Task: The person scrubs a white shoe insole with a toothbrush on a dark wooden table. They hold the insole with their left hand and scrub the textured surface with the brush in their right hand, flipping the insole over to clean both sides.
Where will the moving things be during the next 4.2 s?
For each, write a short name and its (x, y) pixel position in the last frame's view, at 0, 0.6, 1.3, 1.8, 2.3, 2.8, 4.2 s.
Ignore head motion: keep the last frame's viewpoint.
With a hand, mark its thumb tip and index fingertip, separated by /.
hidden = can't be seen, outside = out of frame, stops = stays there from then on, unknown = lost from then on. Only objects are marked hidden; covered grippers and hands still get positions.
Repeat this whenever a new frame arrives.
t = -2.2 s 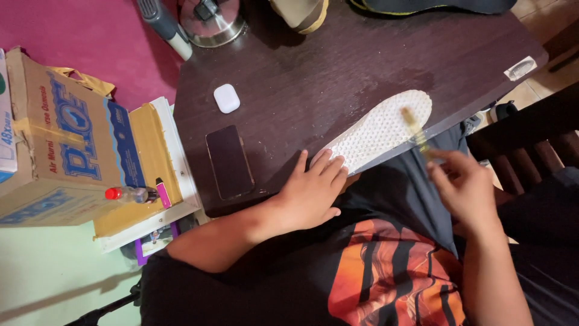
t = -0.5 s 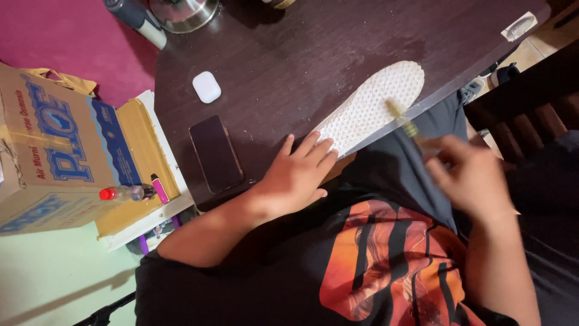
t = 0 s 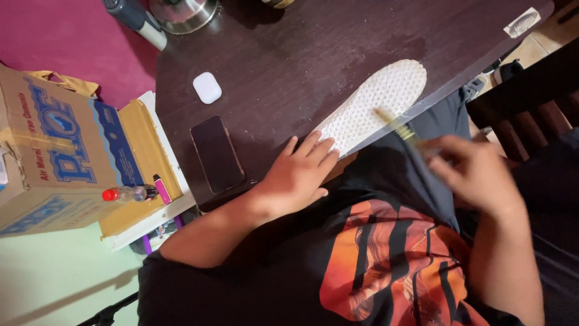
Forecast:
yellow toothbrush: (405, 132) (414, 122) (428, 114) (404, 124) (448, 130) (397, 129) outside
right hand: (431, 160)/(421, 148) (453, 135)/(432, 125) (458, 134)/(440, 122) (443, 136)/(426, 126) (450, 146)/(448, 137) (424, 142)/(415, 131) outside/(495, 167)

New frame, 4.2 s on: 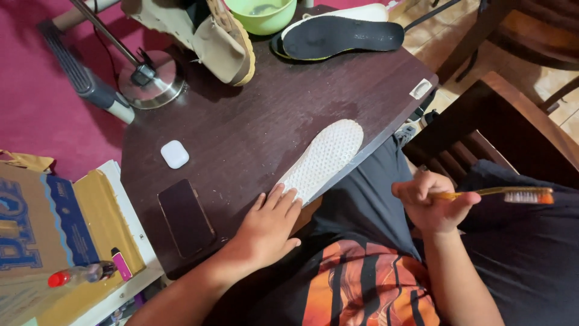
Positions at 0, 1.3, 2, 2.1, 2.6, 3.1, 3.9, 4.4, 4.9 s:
yellow toothbrush: (484, 192) (366, 152) (361, 153) (371, 149) (487, 206) (435, 154) (423, 150) (420, 149) (349, 169)
right hand: (478, 199)/(423, 200) (385, 177)/(377, 159) (380, 181)/(372, 164) (387, 179)/(381, 161) (457, 204)/(478, 208) (426, 184)/(435, 169) (419, 181)/(426, 165) (417, 181)/(423, 164) (384, 187)/(367, 173)

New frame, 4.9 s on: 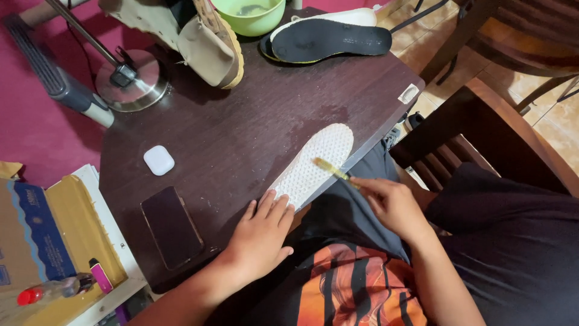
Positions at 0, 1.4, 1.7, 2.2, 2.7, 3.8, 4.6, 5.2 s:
yellow toothbrush: (339, 174) (354, 151) (339, 164) (336, 165) (333, 175) (339, 172) (335, 174) (350, 159)
left hand: (291, 250)/(291, 206) (294, 250)/(294, 204) (298, 253)/(300, 205) (295, 260)/(301, 213) (286, 265)/(289, 217) (286, 262)/(287, 218) stops
right hand: (373, 192)/(357, 177) (372, 177)/(361, 162) (360, 187)/(350, 174) (358, 187)/(345, 174) (357, 196)/(341, 182) (361, 194)/(350, 179) (356, 198)/(346, 183) (367, 192)/(357, 178)

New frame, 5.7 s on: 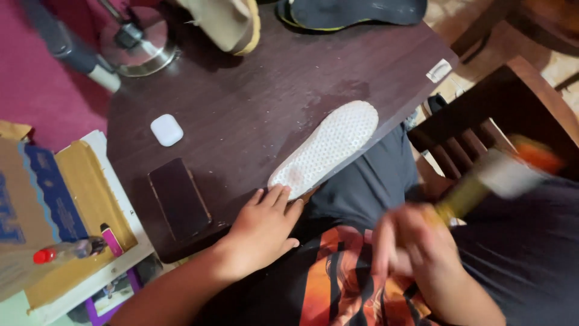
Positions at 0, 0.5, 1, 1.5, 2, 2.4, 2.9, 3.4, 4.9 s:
yellow toothbrush: (475, 187) (523, 253) (371, 141) (356, 130) (351, 146) (351, 151) (325, 171) (336, 160) (308, 162)
left hand: (296, 244)/(300, 201) (298, 245)/(301, 200) (295, 242)/(299, 198) (295, 236)/(298, 189) (296, 237)/(297, 190) (297, 245)/(300, 195) (296, 247)/(302, 199) (296, 249)/(303, 200) (300, 246)/(308, 200)
right hand: (423, 223)/(395, 264) (490, 277)/(451, 289) (387, 176)/(375, 163) (375, 165)/(368, 156) (376, 173)/(365, 161) (371, 181)/(358, 166) (353, 189)/(342, 177) (355, 189)/(343, 177) (339, 162)/(330, 151)

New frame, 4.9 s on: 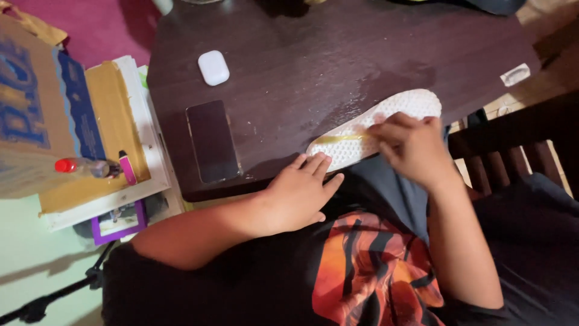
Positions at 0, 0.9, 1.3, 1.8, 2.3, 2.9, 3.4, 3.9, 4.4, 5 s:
white textured shoe insole: (371, 130) (373, 132) (378, 128) (375, 135) (378, 132) (376, 136) (379, 132) (377, 132) (370, 138) (342, 158)
yellow toothbrush: (351, 137) (380, 127) (370, 157) (393, 156) (356, 164) (359, 169) (385, 154) (401, 157) (427, 145) (408, 162)
left hand: (320, 218)/(339, 175) (323, 219)/(343, 175) (322, 219)/(342, 175) (317, 171)/(319, 161) (309, 161)/(318, 163) (308, 156)/(329, 156) (309, 160)/(329, 157) (313, 176)/(335, 161) (301, 166)/(318, 169) (304, 144)/(325, 131)
right hand: (384, 144)/(378, 130) (397, 133)/(396, 133) (409, 167)/(399, 156) (415, 172)/(409, 164) (393, 174)/(383, 162) (386, 175)/(379, 169) (408, 167)/(401, 159) (437, 165)/(429, 155) (450, 157)/(447, 149) (439, 173)/(427, 165)

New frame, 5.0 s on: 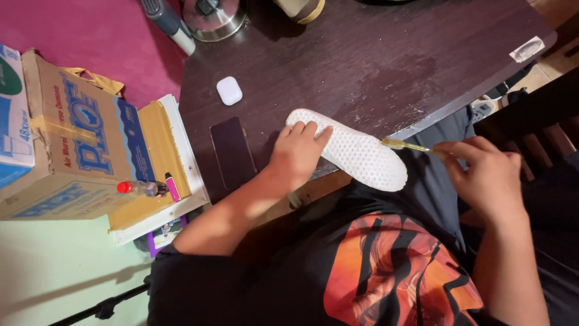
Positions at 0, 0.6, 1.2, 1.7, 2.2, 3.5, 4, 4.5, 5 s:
white textured shoe insole: (348, 150) (347, 134) (355, 139) (352, 140) (348, 140) (341, 126) (334, 119) (342, 121) (346, 130)
yellow toothbrush: (416, 148) (397, 150) (400, 144) (403, 148) (420, 129) (415, 164) (389, 158) (378, 128) (378, 155)
left hand: (311, 142)/(329, 127) (342, 179)/(349, 130) (329, 182)/(352, 141) (320, 177)/(345, 147) (323, 177)/(353, 142) (351, 189)/(355, 181) (357, 164)/(352, 136) (353, 173)/(349, 152) (349, 167)/(345, 150)
right hand: (450, 155)/(437, 148) (421, 160)/(411, 153) (426, 159)/(420, 151) (442, 161)/(430, 150) (441, 155)/(433, 142) (435, 182)/(420, 172) (403, 179)/(394, 168) (392, 160)/(386, 149) (398, 178)/(393, 169)

